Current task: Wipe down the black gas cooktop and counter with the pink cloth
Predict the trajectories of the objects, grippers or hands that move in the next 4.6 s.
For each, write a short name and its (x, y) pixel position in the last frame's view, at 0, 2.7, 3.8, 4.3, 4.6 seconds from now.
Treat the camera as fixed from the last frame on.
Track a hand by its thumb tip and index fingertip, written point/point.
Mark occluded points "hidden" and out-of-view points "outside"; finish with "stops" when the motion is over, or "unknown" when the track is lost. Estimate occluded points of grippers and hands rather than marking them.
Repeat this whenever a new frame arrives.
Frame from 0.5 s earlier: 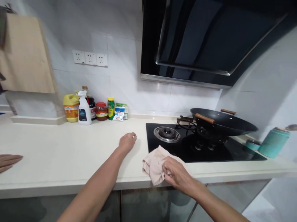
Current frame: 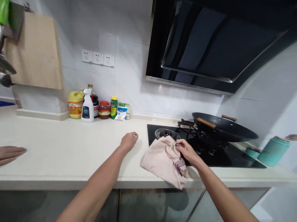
pink cloth: (165, 160) (170, 151) (122, 133) (126, 149) (131, 168)
left hand: (136, 136)/(137, 137) (141, 135)/(142, 137) (149, 130)/(147, 133) (146, 141)/(146, 141) (144, 166)/(140, 153)
right hand: (178, 147)/(179, 145) (166, 151)/(166, 145) (119, 131)/(119, 128) unknown

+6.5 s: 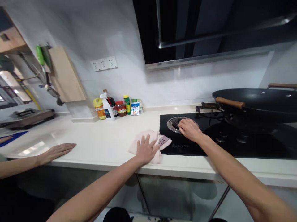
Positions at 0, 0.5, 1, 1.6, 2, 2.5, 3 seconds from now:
pink cloth: (148, 146) (116, 161) (90, 158) (170, 167) (204, 166) (159, 165) (169, 146)
left hand: (158, 147)/(157, 140) (118, 160)/(122, 153) (93, 158)/(93, 154) (176, 180)/(175, 166) (210, 178)/(219, 172) (158, 173)/(161, 160) (175, 143)/(169, 134)
right hand: (180, 126)/(180, 128) (234, 164)/(231, 160) (248, 168)/(242, 161) (249, 168)/(242, 161) (248, 169)/(241, 161) (246, 167)/(240, 160) (245, 165)/(238, 160)

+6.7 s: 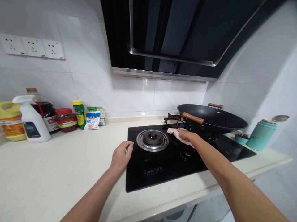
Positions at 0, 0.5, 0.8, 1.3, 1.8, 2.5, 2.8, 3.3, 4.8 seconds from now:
pink cloth: hidden hidden (181, 133) (173, 144) (179, 165) (220, 149) (207, 143) (177, 140) hidden
left hand: (132, 145)/(134, 145) (135, 148)/(139, 148) (137, 150)/(141, 150) (139, 150)/(143, 150) (137, 150)/(139, 149) (140, 151)/(142, 151) (143, 152)/(144, 153) (142, 152)/(144, 153) (141, 154)/(144, 154)

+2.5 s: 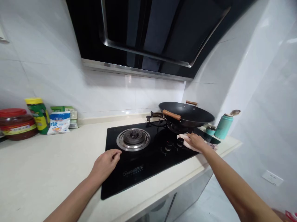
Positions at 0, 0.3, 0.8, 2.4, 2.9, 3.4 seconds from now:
pink cloth: (195, 142) (184, 138) (158, 138) hidden (197, 156) (191, 156)
left hand: (119, 154)/(121, 154) (122, 155)/(124, 155) (121, 155)/(124, 156) (120, 157)/(124, 157) (121, 157)/(124, 157) (123, 159)/(126, 159)
right hand: (186, 138)/(186, 137) (173, 134)/(175, 135) (149, 136)/(151, 135) unknown

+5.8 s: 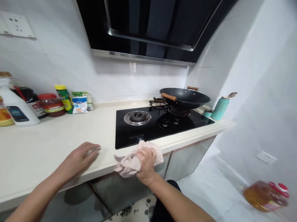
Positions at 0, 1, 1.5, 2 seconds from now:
pink cloth: (138, 159) (221, 145) (207, 143) (140, 174)
right hand: (131, 166)/(134, 155) (225, 139)/(229, 139) (197, 138)/(195, 134) (130, 185)/(124, 173)

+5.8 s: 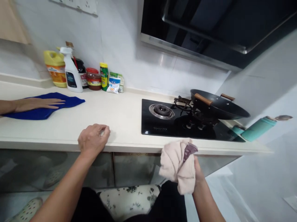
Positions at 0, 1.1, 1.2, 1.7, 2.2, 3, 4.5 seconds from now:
pink cloth: (179, 163) (161, 123) (142, 126) (142, 145) (158, 122) (195, 143) hidden
right hand: (189, 152)/(178, 151) (156, 119)/(159, 115) (134, 125)/(136, 118) (143, 150)/(139, 145) (145, 121)/(148, 116) (186, 141)/(185, 138) unknown

